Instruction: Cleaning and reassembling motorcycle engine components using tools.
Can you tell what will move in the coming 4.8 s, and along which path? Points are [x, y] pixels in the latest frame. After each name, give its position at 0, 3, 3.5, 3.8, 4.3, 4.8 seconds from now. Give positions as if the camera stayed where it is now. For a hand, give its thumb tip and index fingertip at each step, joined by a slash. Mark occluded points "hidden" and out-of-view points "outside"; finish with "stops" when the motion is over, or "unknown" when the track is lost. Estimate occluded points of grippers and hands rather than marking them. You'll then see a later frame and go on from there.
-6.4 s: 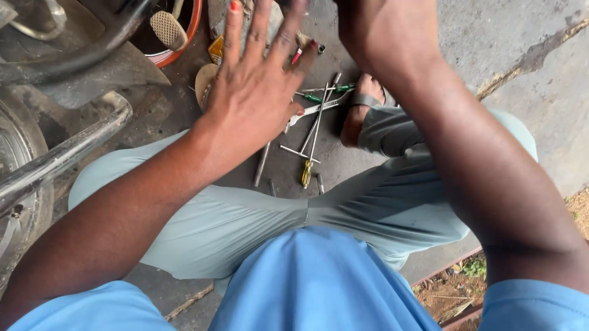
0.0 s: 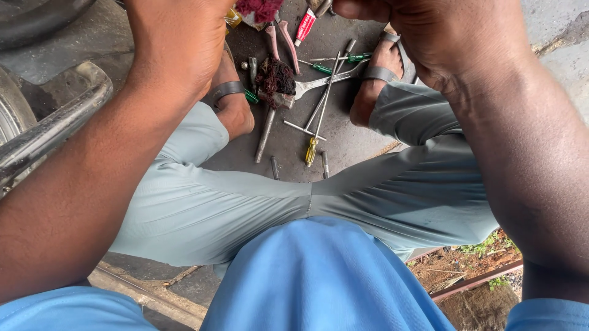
maroon cotton waste rag: [260, 9] [277, 25] [254, 28] [240, 29] [214, 32] [256, 31]
left hand: outside/[226, 8] [260, 4]/[256, 39] [329, 1]/[321, 15] [323, 7]/[314, 12] [349, 38]/[336, 24] [342, 35]/[327, 27]

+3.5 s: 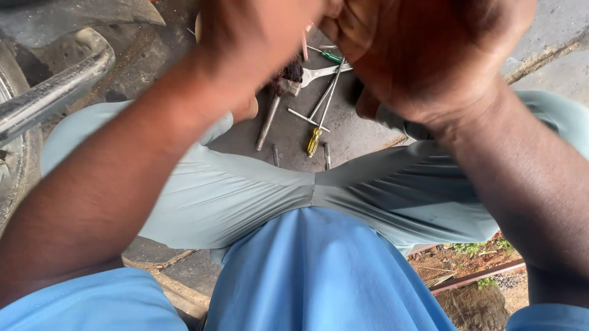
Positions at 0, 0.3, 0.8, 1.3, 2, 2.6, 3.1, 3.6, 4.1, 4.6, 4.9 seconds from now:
maroon cotton waste rag: [277, 11] [261, 11] [235, 12] [278, 14] [336, 17] outside outside outside outside outside outside
left hand: outside/[346, 2] outside [378, 28]/[365, 13] [373, 24]/[357, 15] outside/[255, 16] outside outside outside outside/[280, 12] outside/[290, 12] outside

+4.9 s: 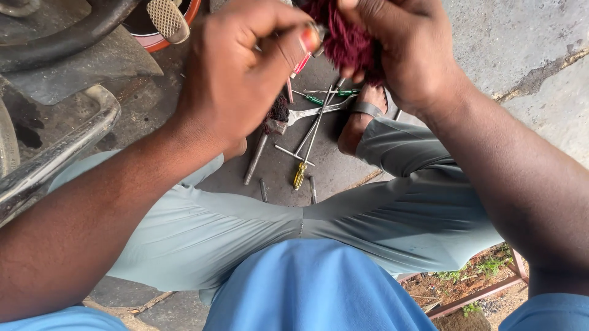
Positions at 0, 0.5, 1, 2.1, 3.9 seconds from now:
maroon cotton waste rag: [348, 39] [275, 34] hidden hidden [326, 41]
short steel bolt: [317, 37] [373, 113] [431, 192] [367, 49] hidden
left hand: [311, 35]/[310, 37] outside/[249, 9] [413, 185]/[424, 157] [367, 57]/[374, 39] [263, 32]/[257, 50]
right hand: [348, 1]/[335, 12] [308, 86]/[294, 13] [317, 99]/[311, 92] [316, 94]/[320, 91] [350, 41]/[348, 34]

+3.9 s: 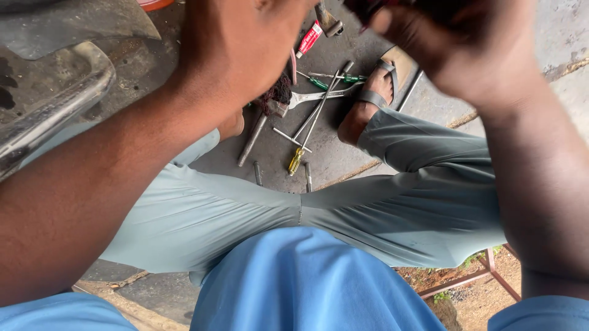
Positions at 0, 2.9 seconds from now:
maroon cotton waste rag: [366, 9] [409, 9]
left hand: outside/[287, 11] outside/[321, 2]

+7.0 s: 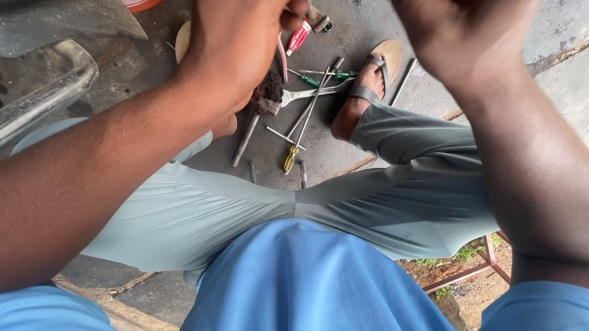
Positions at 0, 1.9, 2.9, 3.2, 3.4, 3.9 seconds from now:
maroon cotton waste rag: hidden [408, 26] [310, 46] [303, 56] [313, 47] [311, 46]
short steel bolt: hidden hidden hidden outside outside [342, 2]
left hand: [280, 9]/[294, 19] [313, 12]/[311, 21] [342, 7]/[335, 22] [331, 8]/outside [339, 17]/outside [338, 21]/outside
right hand: outside/[412, 11] outside/[399, 2] [335, 28]/outside outside [355, 1]/outside outside

